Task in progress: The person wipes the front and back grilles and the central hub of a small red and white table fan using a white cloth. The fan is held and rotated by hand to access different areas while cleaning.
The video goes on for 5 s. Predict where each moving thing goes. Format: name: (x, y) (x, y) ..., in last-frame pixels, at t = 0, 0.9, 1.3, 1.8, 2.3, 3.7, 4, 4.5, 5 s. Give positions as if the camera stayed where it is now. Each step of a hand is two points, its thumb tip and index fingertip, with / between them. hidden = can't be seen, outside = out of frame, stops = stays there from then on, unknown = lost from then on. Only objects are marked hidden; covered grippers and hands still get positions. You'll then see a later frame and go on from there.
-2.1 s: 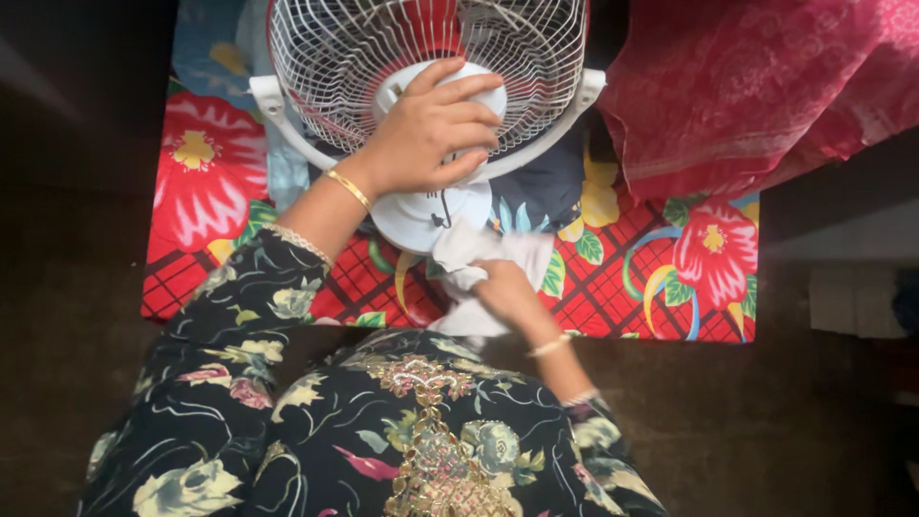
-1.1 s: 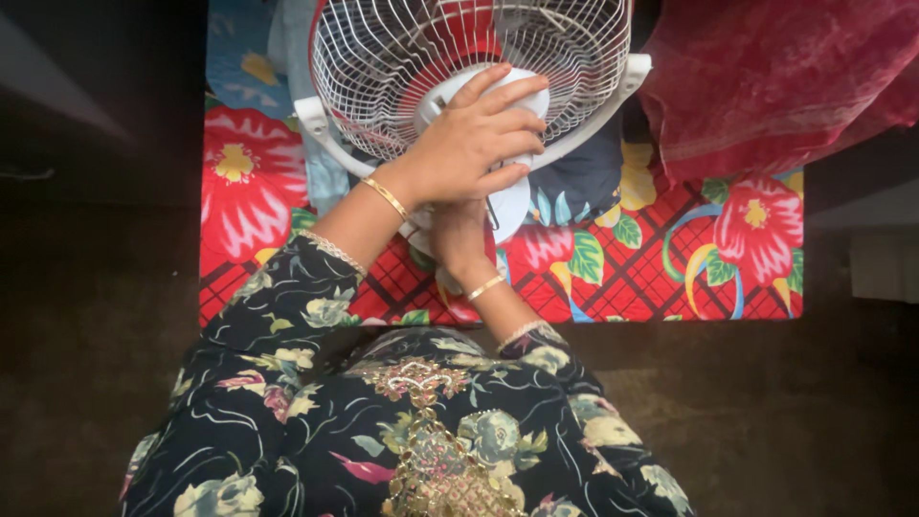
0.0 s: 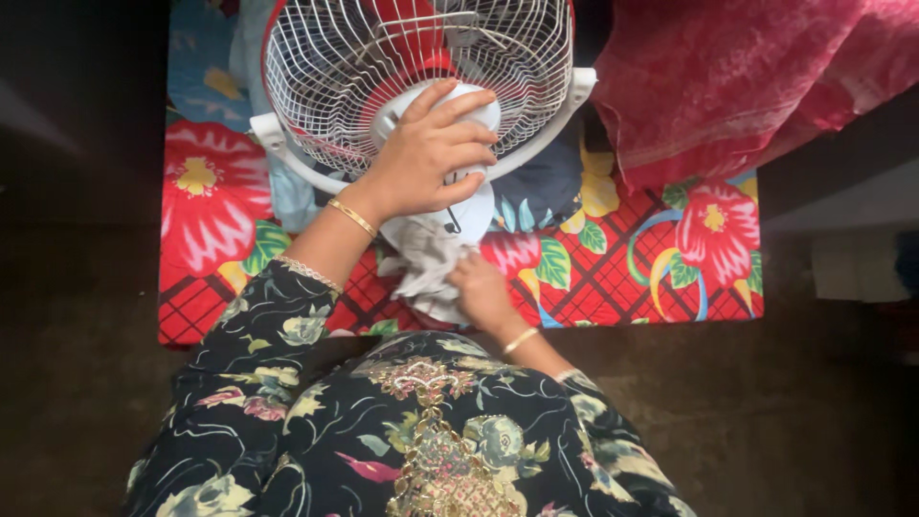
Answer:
red and white table fan: (421, 89) (412, 93) (417, 72) (418, 74) (413, 68) (404, 81) stops
white cloth with red patch: (425, 267) (477, 243) (562, 148) (499, 175) (531, 140) (520, 170) (515, 163) (532, 161) (485, 193)
left hand: (479, 177)/(484, 164) (474, 174)/(476, 165) (471, 162)/(474, 155) (462, 164)/(470, 157) (463, 162)/(469, 153) (461, 168)/(467, 161) stops
right hand: (462, 292)/(452, 281) (503, 209)/(491, 197) (609, 128)/(599, 110) (538, 129)/(542, 120) (584, 82)/(552, 74) (527, 136)/(543, 123) (499, 146)/(509, 135) (540, 126)/(561, 109) (477, 168)/(490, 154)

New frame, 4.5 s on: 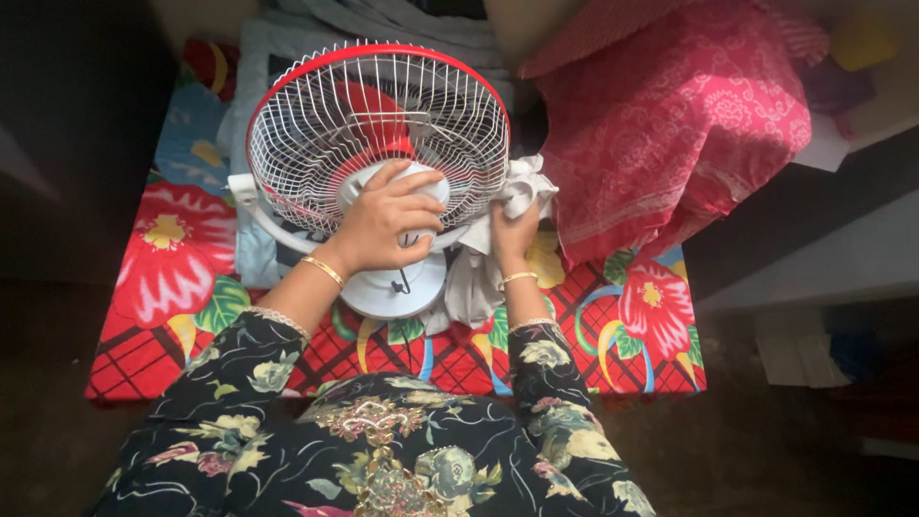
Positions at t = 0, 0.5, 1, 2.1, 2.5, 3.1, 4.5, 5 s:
white cloth with red patch: (488, 237) (445, 264) (463, 249) (462, 257) (465, 250) (490, 237) (485, 326) (445, 297)
right hand: (495, 208)/(513, 196) (439, 241)/(451, 229) (461, 225)/(467, 218) (466, 224)/(478, 212) (462, 221)/(468, 217) (494, 208)/(504, 195) (496, 301)/(502, 276) (434, 274)/(434, 253)

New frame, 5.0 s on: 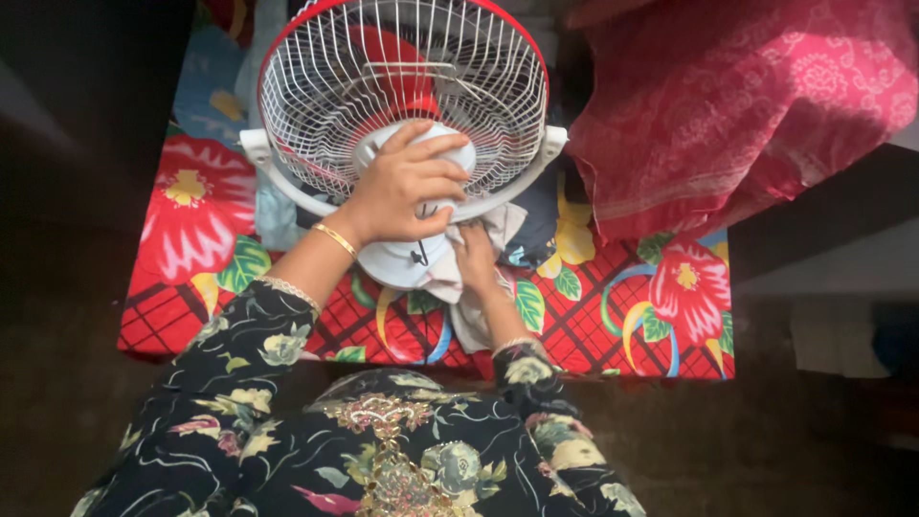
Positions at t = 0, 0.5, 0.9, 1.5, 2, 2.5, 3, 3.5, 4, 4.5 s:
red and white table fan: (404, 121) (404, 124) (398, 133) (399, 121) (396, 127) (397, 138) (403, 106) (396, 109) (387, 115) (380, 109)
white cloth with red patch: (467, 266) (459, 276) (458, 273) (414, 298) (373, 288) (475, 279) (449, 289) (442, 265) (465, 283) (464, 102)
left hand: (447, 207)/(453, 201) (446, 199)/(453, 196) (445, 206)/(449, 203) (447, 201)/(450, 201) (440, 198)/(442, 196) (441, 195)/(447, 196) (440, 183)/(446, 183) (430, 181)/(439, 178) (429, 186)/(446, 184) (313, 14)/outside
right hand: (457, 241)/(458, 219) (448, 223)/(450, 206) (442, 312)/(431, 281) (362, 302)/(349, 274) (383, 299)/(358, 276) (504, 280)/(503, 251) (449, 205)/(453, 188) (452, 263)/(446, 236) (495, 269)/(494, 248) (362, 210)/(407, 163)

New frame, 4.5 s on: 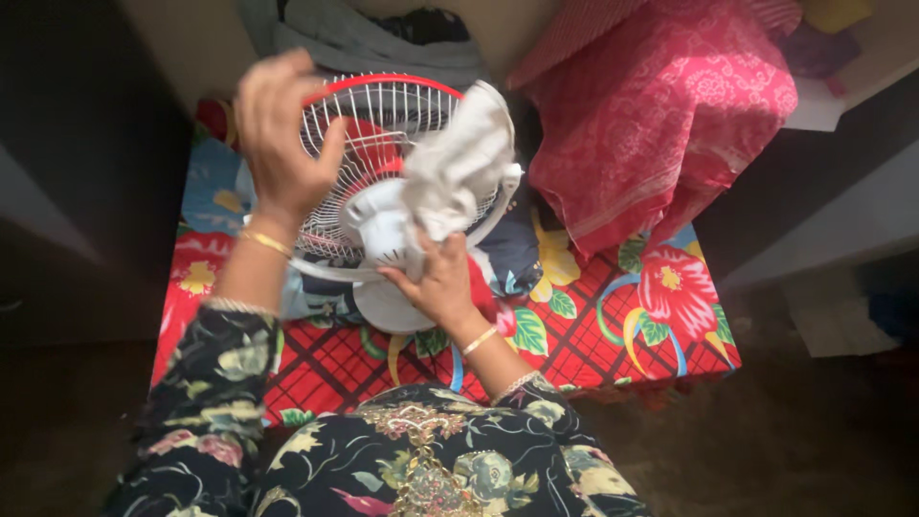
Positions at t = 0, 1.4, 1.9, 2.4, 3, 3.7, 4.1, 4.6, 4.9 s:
red and white table fan: (388, 187) (549, 303) (557, 343) (538, 306) (603, 296) (615, 302) (581, 283) (545, 289) (545, 289)
white cloth with red patch: (457, 169) (592, 414) (621, 344) (598, 345) (636, 432) (644, 450) (678, 359) (662, 418) (586, 396)
left hand: (334, 127)/(318, 103) (495, 347)/(509, 232) (576, 445)/(532, 335) (606, 316)/(594, 268) (659, 208)/(634, 198) (557, 179)/(561, 195) (511, 263)/(491, 236) (545, 372)/(534, 316) (583, 391)/(598, 338)
right hand: (384, 272)/(416, 226) (641, 341)/(622, 318) (619, 296)/(599, 294) (615, 307)/(609, 304) (596, 396)/(690, 387) (631, 400)/(706, 369) (656, 343)/(709, 294) (692, 359)/(739, 365) (628, 369)/(662, 342)

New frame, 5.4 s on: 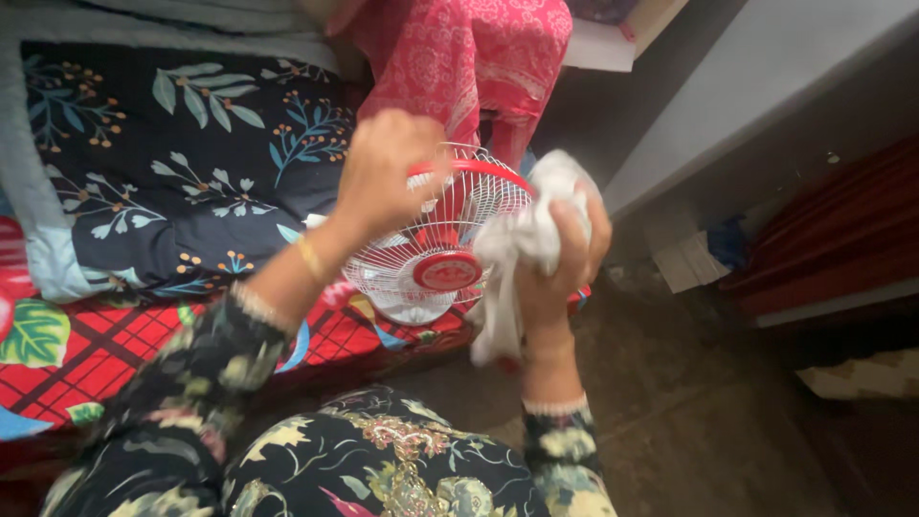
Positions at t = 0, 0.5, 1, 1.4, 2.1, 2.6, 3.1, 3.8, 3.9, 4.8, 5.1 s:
red and white table fan: (435, 233) (444, 227) (440, 236) (442, 230) (454, 233) (444, 232) (450, 229) (466, 232) (463, 225) stops
white cloth with red patch: (520, 247) (460, 257) (464, 223) (449, 266) (398, 220) (417, 310) (557, 277) (487, 287) (485, 290) (472, 291) (506, 284)
left hand: (440, 176)/(434, 160) (445, 151)/(446, 144) (429, 125)/(451, 149) (430, 139)/(444, 150) (442, 134)/(455, 158) (447, 186)/(456, 147) (454, 174)/(456, 149) (447, 167)/(456, 148) (453, 168)/(462, 142) (482, 190)/(471, 147) (483, 194)/(472, 150)
right hand: (524, 213)/(563, 203) (425, 283)/(434, 259) (435, 222)/(470, 183) (416, 286)/(422, 273) (349, 251)/(341, 237) (406, 343)/(389, 332) (555, 270)/(571, 258) (448, 292)/(458, 266) (459, 293)/(480, 265) (435, 307)/(445, 278) (529, 248)/(564, 224)

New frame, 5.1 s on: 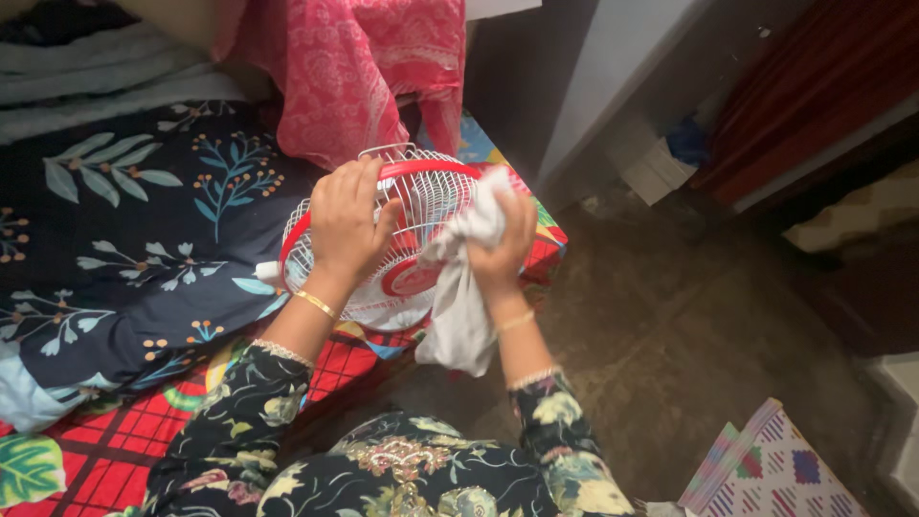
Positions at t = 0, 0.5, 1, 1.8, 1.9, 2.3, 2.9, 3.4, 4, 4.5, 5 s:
red and white table fan: (391, 237) (392, 233) (381, 240) (403, 231) (399, 232) (406, 235) (406, 227) (419, 235) (396, 237) (387, 235) (389, 244)
white cloth with red patch: (464, 276) (459, 268) (427, 218) (480, 230) (467, 231) (415, 211) (484, 241) (444, 197) (471, 257) (470, 202) (450, 275)
left hand: (402, 201)/(376, 159) (404, 213)/(374, 154) (366, 263)/(302, 183) (365, 272)/(316, 193) (366, 271)/(307, 195) (364, 271)/(336, 214) (375, 277)/(331, 210) (388, 271)/(349, 212) (356, 289)/(294, 200) (437, 240)/(371, 152) (435, 243)/(385, 170)
right hand: (476, 231)/(499, 198) (478, 239)/(493, 209) (378, 178)/(367, 133) (493, 138)/(489, 127) (476, 137)/(471, 119) (306, 226)/(300, 209) (508, 156)/(514, 142) (339, 228)/(336, 190) (493, 173)/(502, 158) (399, 213)/(402, 172) (485, 206)/(490, 184)

